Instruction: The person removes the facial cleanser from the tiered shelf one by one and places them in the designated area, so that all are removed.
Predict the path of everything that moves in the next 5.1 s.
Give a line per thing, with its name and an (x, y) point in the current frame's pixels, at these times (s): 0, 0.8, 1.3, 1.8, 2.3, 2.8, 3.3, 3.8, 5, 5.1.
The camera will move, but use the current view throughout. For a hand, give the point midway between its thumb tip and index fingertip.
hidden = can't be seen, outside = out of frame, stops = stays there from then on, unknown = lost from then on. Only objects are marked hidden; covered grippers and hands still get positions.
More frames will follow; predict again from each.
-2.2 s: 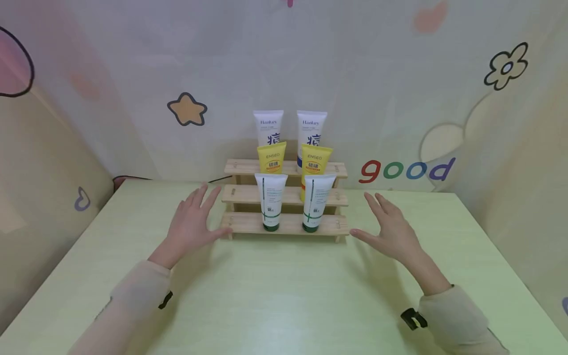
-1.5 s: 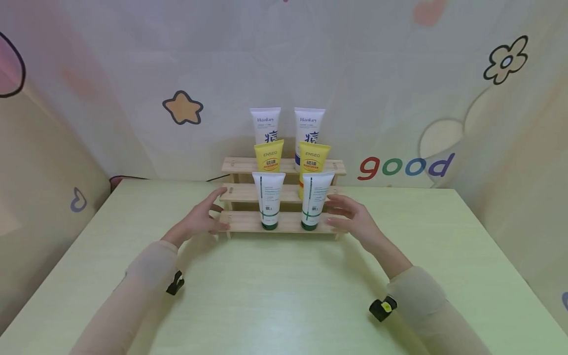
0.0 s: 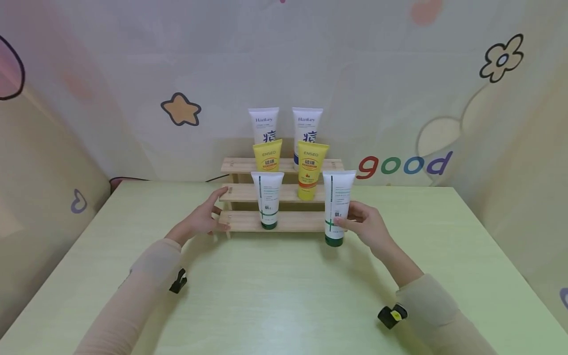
white cleanser tube with green cap: (337, 207) (372, 200) (374, 199) (374, 206) stops
right hand: (335, 208) (370, 199) (372, 197) (374, 201) (375, 202) (378, 198) (354, 198) (321, 202) (272, 201) (272, 201)

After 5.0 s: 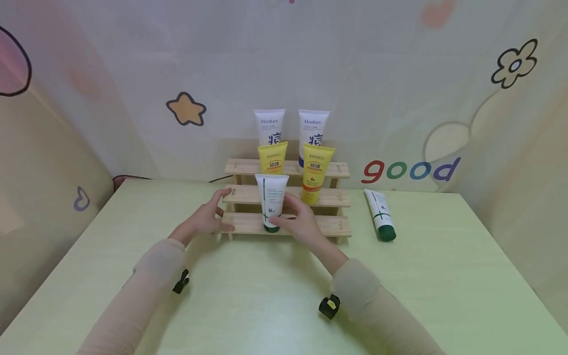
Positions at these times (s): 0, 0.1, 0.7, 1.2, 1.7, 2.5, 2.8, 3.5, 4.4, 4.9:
white cleanser tube with green cap: (272, 202) (272, 202) (283, 207) (317, 208) (357, 211) (419, 202) (423, 201) (412, 206) (407, 214) (409, 216)
right hand: (275, 203) (276, 203) (285, 208) (318, 210) (355, 214) (417, 197) (421, 195) (409, 199) (408, 203) (402, 196)

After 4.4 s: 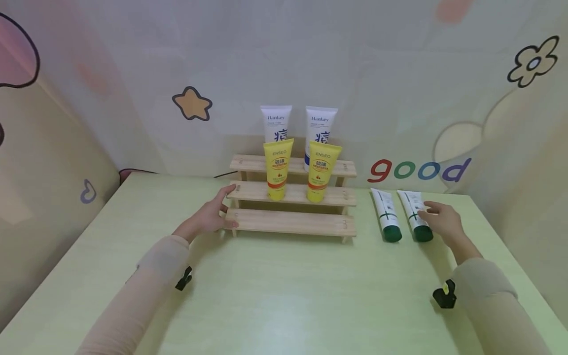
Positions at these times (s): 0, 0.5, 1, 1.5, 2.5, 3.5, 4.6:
yellow cleanser tube: (320, 172) (320, 172) (320, 172) (320, 172) (320, 172) (326, 178) (378, 220)
right hand: (415, 204) (410, 197) (394, 197) (384, 196) (335, 180) (325, 179) (372, 223)

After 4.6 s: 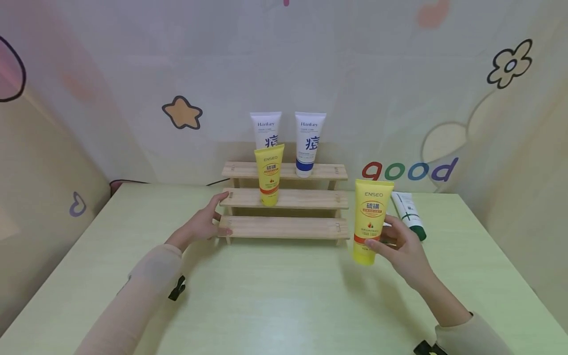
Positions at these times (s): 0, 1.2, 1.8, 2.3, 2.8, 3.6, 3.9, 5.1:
yellow cleanser tube: (369, 221) (395, 279) (393, 283) stops
yellow cleanser tube: (269, 175) (269, 175) (269, 175) (269, 175) (269, 175) (270, 175) (269, 175) (390, 194)
right hand: (365, 225) (395, 275) (392, 276) (385, 250) (324, 199) (278, 180) (273, 180) (386, 197)

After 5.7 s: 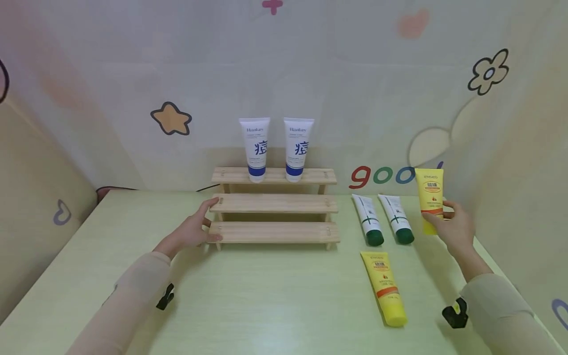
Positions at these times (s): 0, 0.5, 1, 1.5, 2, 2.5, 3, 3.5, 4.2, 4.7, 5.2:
yellow cleanser tube: (431, 200) (428, 209) (424, 219) (419, 217) stops
white and blue Hankey cleanser tube: (296, 149) (296, 149) (296, 149) (296, 149) (297, 149) (299, 152) (331, 174) (381, 215) (415, 275) (417, 283) (412, 279)

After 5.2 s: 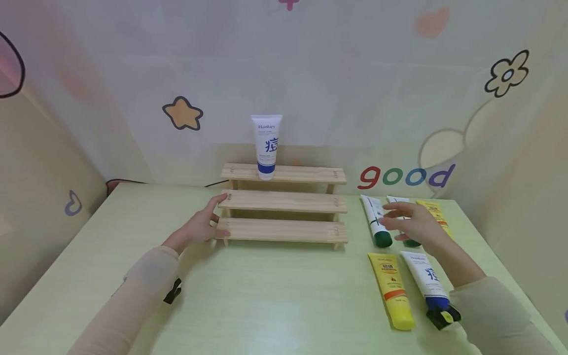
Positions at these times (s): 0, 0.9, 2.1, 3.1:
white and blue Hankey cleanser tube: (266, 146) (266, 146) (299, 163) (401, 225)
right hand: (375, 211) (288, 153) (303, 162) (401, 217)

